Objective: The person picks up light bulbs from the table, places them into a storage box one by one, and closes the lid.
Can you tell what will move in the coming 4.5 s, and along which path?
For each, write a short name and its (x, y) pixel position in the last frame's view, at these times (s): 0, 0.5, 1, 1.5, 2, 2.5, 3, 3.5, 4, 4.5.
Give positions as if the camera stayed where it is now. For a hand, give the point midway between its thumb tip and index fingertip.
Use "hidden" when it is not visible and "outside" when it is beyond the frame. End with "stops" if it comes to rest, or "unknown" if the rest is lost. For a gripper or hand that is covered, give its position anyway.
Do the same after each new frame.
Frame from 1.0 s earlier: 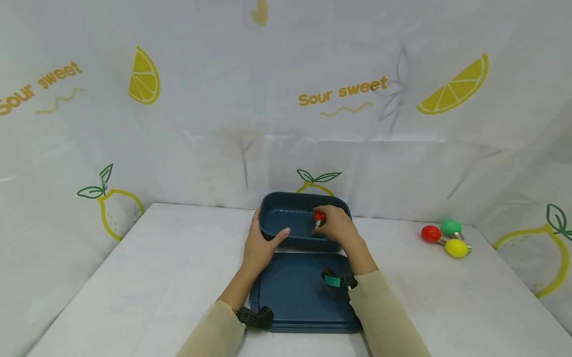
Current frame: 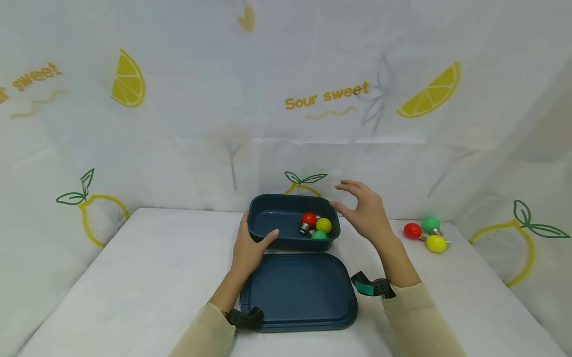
red light bulb: (413, 231) (413, 231) (413, 231) (413, 231) (411, 231) (394, 231) (377, 232) (371, 230) (359, 212) (335, 202)
right hand: (341, 196) (395, 195) (412, 209) (412, 221) (411, 226) (396, 228) (378, 229) (372, 228) (360, 208) (338, 198)

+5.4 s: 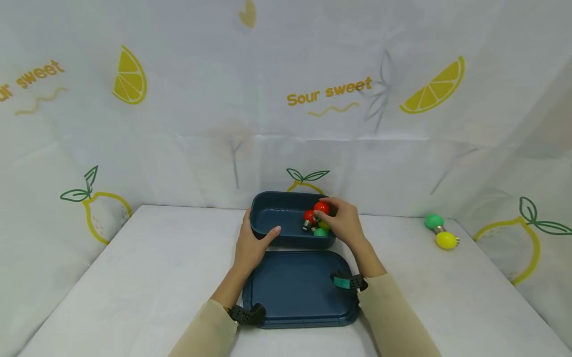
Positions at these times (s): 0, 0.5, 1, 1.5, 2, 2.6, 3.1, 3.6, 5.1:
red light bulb: (321, 210) (317, 216) (315, 219) (313, 223) (306, 229) stops
yellow light bulb: (447, 240) (447, 240) (447, 240) (447, 240) (447, 240) (447, 240) (447, 240) (446, 240) (357, 237)
right hand: (324, 208) (319, 214) (317, 217) (319, 213) (354, 197) (427, 210) (452, 224) (455, 237) (360, 236)

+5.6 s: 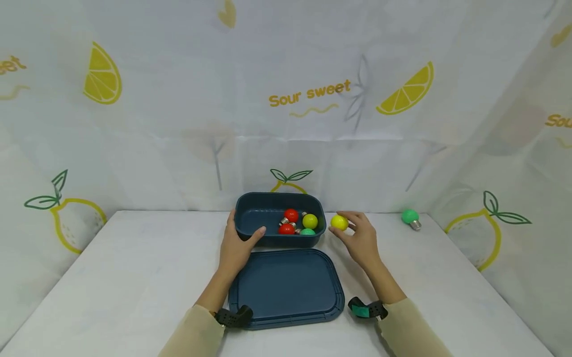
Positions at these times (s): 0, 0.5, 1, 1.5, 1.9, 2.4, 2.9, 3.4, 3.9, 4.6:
yellow light bulb: (340, 223) (323, 204) (321, 193) (320, 196) (315, 199) (308, 207) (303, 214) (301, 218) stops
right hand: (340, 222) (327, 202) (326, 186) (321, 193) (321, 196) (313, 206) (306, 214) (306, 218) (305, 220) (348, 200)

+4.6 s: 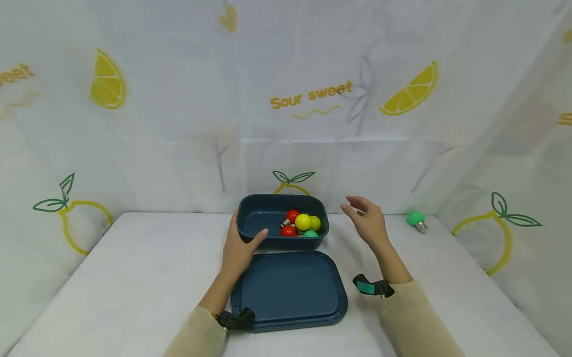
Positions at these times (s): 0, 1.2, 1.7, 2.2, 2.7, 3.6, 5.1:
green light bulb: (416, 219) (416, 219) (409, 222) (403, 225) (378, 229) (346, 231) (323, 189)
right hand: (351, 202) (418, 212) (414, 219) (408, 223) (383, 227) (349, 228) (328, 184)

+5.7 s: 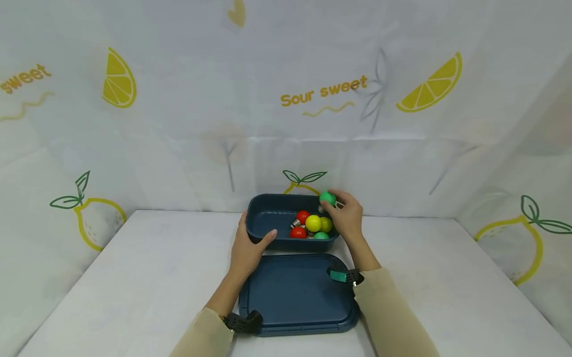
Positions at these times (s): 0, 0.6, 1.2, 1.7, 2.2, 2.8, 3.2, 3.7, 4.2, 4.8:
green light bulb: (327, 200) (325, 205) (322, 211) stops
dark blue box lid: (298, 294) (298, 294) (298, 294) (298, 294) (298, 294) (298, 294) (298, 294) (298, 295) (302, 282) (313, 265)
right hand: (332, 196) (330, 202) (328, 209) (328, 208) (342, 194) (360, 241) (360, 274) (352, 298) (360, 279) (385, 256)

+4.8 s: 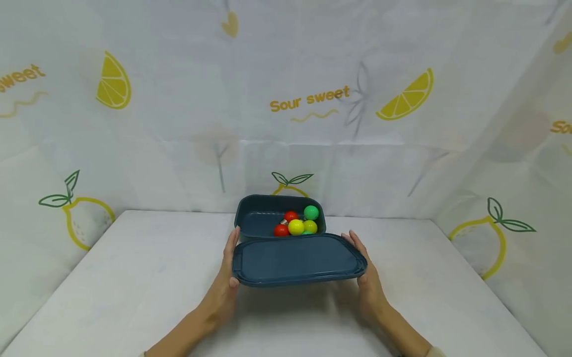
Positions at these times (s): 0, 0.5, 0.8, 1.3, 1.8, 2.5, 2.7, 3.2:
dark blue box lid: (299, 260) (296, 210) (293, 197) (287, 212) (281, 221) stops
left hand: (240, 249) (241, 198) (251, 199) (261, 210) (256, 214) (250, 211) stops
right hand: (365, 251) (363, 208) (351, 199) (330, 205) unknown

